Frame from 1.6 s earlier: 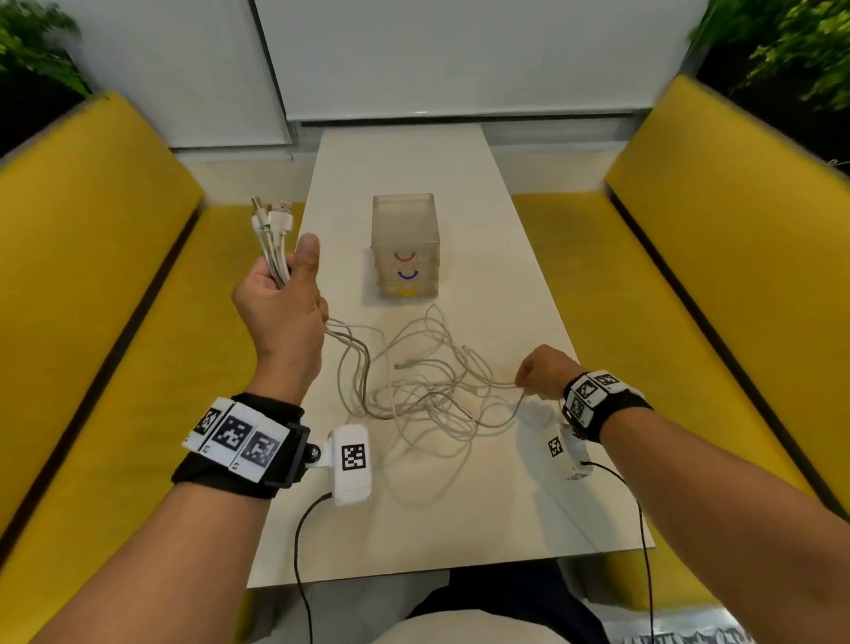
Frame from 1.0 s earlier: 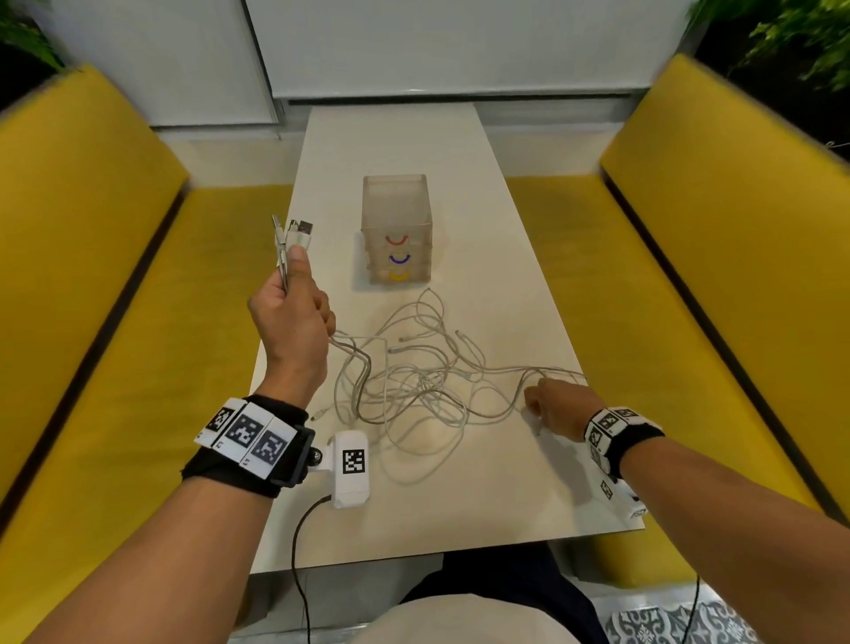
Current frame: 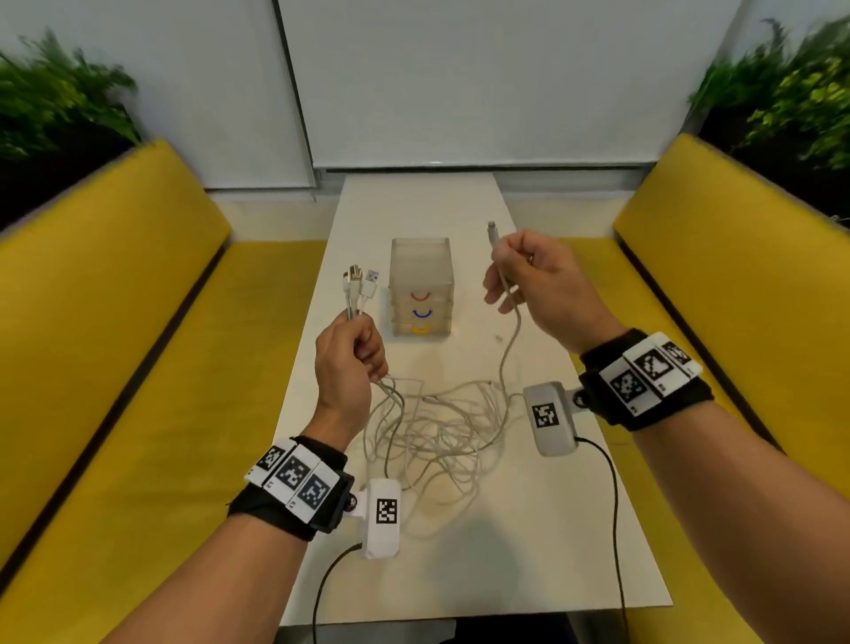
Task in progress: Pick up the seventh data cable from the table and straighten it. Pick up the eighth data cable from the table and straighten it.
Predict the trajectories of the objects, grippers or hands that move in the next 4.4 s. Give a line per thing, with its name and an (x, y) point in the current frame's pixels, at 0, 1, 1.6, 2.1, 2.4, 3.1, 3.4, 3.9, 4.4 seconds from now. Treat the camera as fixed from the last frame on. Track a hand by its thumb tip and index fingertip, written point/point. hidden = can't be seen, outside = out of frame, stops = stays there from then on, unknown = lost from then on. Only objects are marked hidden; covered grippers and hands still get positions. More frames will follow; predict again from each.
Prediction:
bunch of white data cables: (405, 418) (377, 382) (348, 330) (351, 326) (354, 327) (371, 371) (379, 398) (381, 395) (377, 378)
white data cable: (510, 345) (401, 354) (416, 353) (454, 334) (456, 259) (412, 427) hidden hidden hidden
left hand: (365, 330)/(357, 344) (343, 264)/(350, 290) (172, 188)/(218, 220) (173, 179)/(220, 212) (206, 183)/(253, 218) (267, 238)/(299, 268) (282, 271)/(311, 295) (328, 287)/(320, 314) (348, 293)/(332, 333)
right hand: (497, 250)/(492, 263) (394, 326)/(405, 306) (510, 418)/(512, 425) (522, 362)/(515, 395) (514, 250)/(494, 290) (488, 356)/(461, 342) (492, 448)/(475, 416) (448, 369)/(446, 338) (361, 392)/(370, 390)

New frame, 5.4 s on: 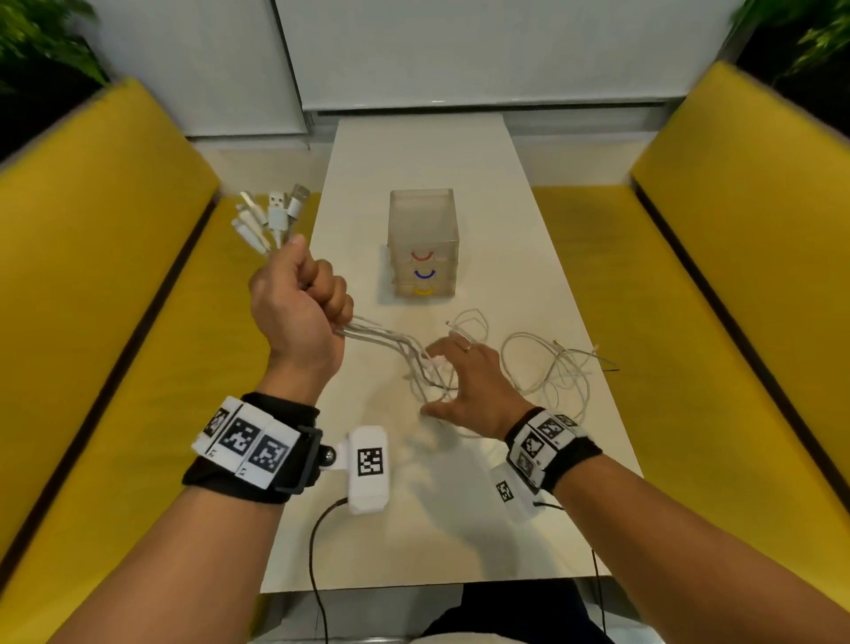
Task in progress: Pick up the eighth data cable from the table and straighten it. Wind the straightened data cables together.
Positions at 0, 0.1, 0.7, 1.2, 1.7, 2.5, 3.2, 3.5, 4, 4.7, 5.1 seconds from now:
bunch of white data cables: (405, 349) (401, 356) (405, 389) (414, 393) (405, 375) (397, 376) (392, 329) (386, 318) (378, 316) (378, 310) (364, 317)
left hand: (301, 244)/(290, 289) (310, 252)/(298, 294) (345, 330)/(334, 363) (343, 288)/(347, 333) (367, 286)/(376, 324) (297, 285)/(317, 311) (366, 313)/(355, 320) (366, 304)/(376, 329) (388, 304)/(396, 324) (358, 299)/(386, 327) (326, 292)/(341, 321)
right hand: (425, 407)/(427, 358) (435, 388)/(430, 350) (409, 372)/(411, 385) (443, 377)/(450, 409) (408, 376)/(431, 403) (432, 393)/(450, 419) (447, 315)/(440, 342) (417, 299)/(407, 326) (395, 307)/(394, 332) (396, 325)/(412, 338) (425, 354)/(438, 379)

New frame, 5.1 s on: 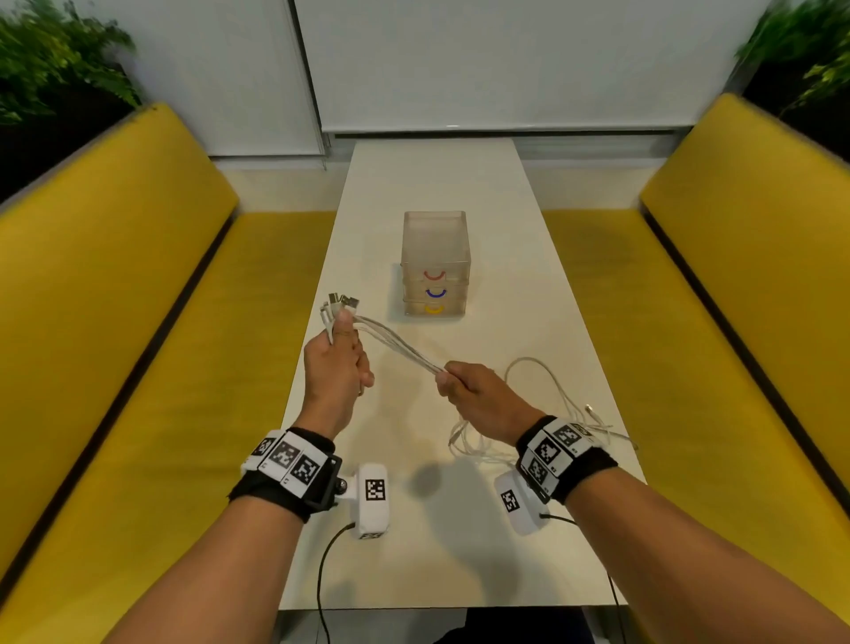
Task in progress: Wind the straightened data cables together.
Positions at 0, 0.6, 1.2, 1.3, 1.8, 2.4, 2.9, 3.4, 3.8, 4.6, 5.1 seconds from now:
bunch of white data cables: (379, 335) (377, 330) (407, 337) (396, 332) (367, 356) (362, 344) (393, 344) (379, 334) (370, 337) (384, 344) (373, 343)
left hand: (343, 309)/(356, 338) (414, 311)/(394, 337) (442, 327)/(431, 356) (421, 310)/(422, 350) (364, 298)/(368, 345) (362, 297)/(364, 341) (421, 328)/(417, 351) (388, 311)/(400, 349) (384, 316)/(396, 343) (388, 313)/(406, 350) (375, 305)/(389, 340)
right hand: (437, 373)/(449, 397) (396, 386)/(393, 374) (413, 409)/(416, 415) (403, 405)/(413, 416) (450, 421)/(459, 451) (457, 337)/(458, 361) (420, 308)/(420, 337) (428, 348)/(435, 364) (449, 338)/(441, 347) (411, 383)/(393, 353) (416, 414)/(413, 414)

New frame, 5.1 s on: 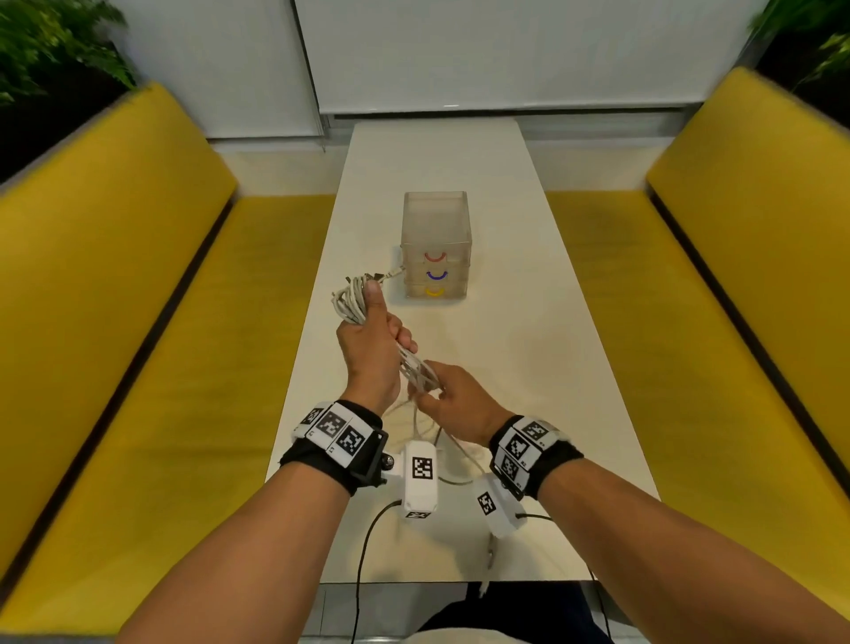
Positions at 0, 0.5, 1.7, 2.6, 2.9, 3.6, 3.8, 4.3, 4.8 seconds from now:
bunch of white data cables: (372, 323) (355, 321) (415, 330) (401, 328) (415, 327) (402, 320) (396, 317) (402, 318) (387, 321)
left hand: (373, 284)/(389, 319) (357, 283)/(371, 321) (453, 332)/(436, 337) (422, 318)/(421, 338) (450, 312)/(442, 337) (432, 301)/(437, 325) (428, 298)/(432, 323) (426, 301)/(431, 312) (415, 301)/(411, 317)
right hand: (416, 394)/(413, 394) (439, 374)/(445, 390) (446, 293)/(430, 301) (455, 339)/(456, 371) (462, 309)/(457, 336) (438, 359)/(420, 354) (439, 355)/(424, 342) (434, 354)/(431, 345) (442, 391)/(460, 420)

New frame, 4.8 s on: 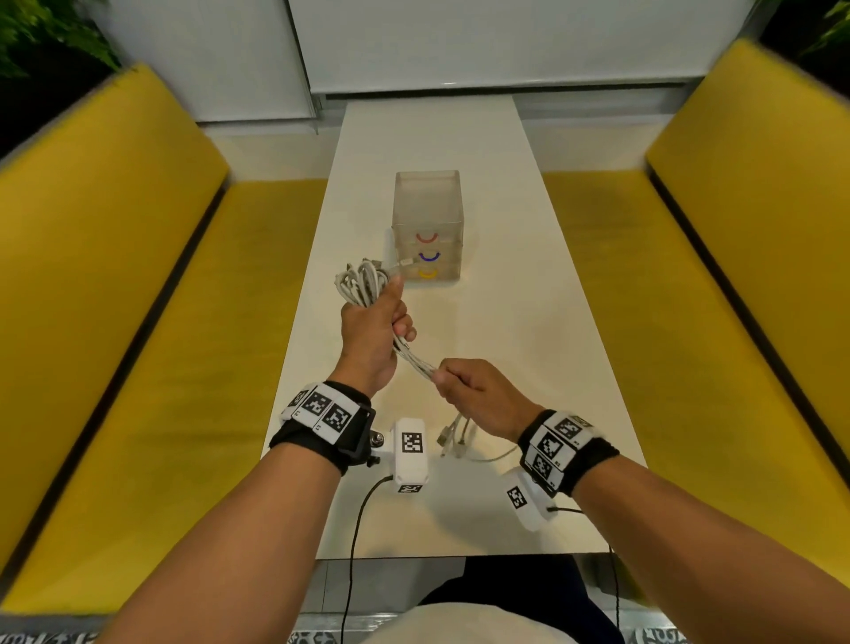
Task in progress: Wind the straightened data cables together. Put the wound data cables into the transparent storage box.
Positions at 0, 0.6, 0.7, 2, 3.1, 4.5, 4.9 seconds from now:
bunch of white data cables: (373, 300) (381, 296) (390, 295) (417, 314) (390, 318) (384, 279) (368, 252)
left hand: (402, 280)/(397, 296) (411, 282)/(404, 298) (425, 284)/(415, 303) (446, 300)/(446, 303) (426, 307)/(419, 311) (416, 269)/(410, 279) (390, 258)/(388, 263)
right hand: (430, 370)/(449, 398) (459, 304)/(468, 329) (458, 289)/(457, 314) (465, 244)/(406, 264) (440, 357)/(441, 350) (433, 295)/(424, 302) (432, 254)/(425, 255)

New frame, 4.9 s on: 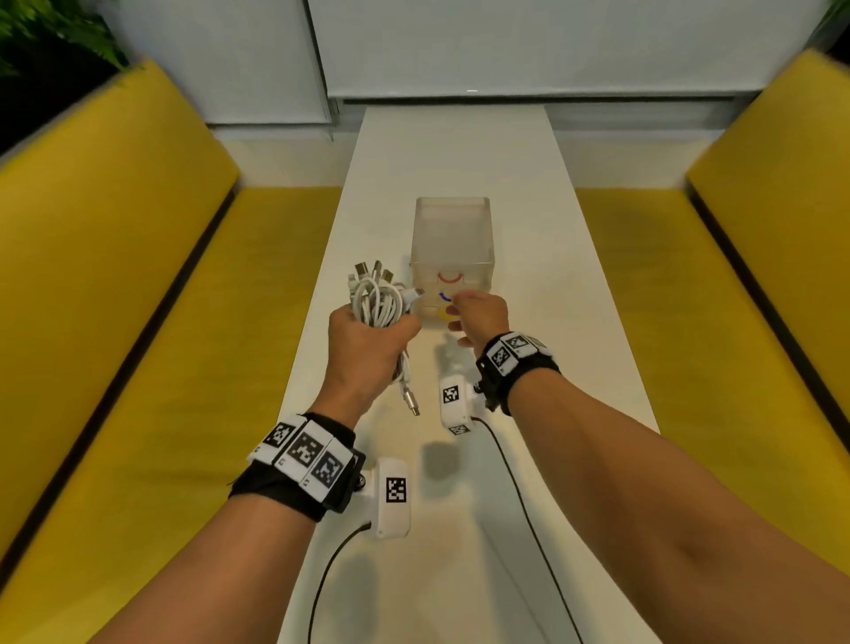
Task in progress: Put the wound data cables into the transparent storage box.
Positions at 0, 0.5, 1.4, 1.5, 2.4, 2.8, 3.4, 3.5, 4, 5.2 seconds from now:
bunch of white data cables: (381, 312) (357, 299) (451, 269) (464, 268) (472, 285) (471, 276) (475, 295) (478, 297) (472, 294) (468, 297)
transparent storage box drawer: (452, 258) (451, 255) (464, 308) stops
left hand: (408, 321)/(405, 327) (381, 309)/(383, 305) (457, 291)/(447, 271) (459, 293)/(451, 268) (491, 284)/(459, 279) (472, 275)/(456, 288) (465, 278)/(465, 276) (470, 282)/(471, 266) (463, 286)/(455, 288) (454, 283)/(456, 282)
right hand: (457, 301)/(449, 303) (444, 283)/(442, 287) (456, 348)/(441, 364) (453, 350)/(443, 368) (462, 353)/(449, 358) (466, 360)/(459, 364) (463, 350)/(451, 359) (465, 355)/(451, 362) (462, 354)/(450, 362) (457, 349)/(445, 364)

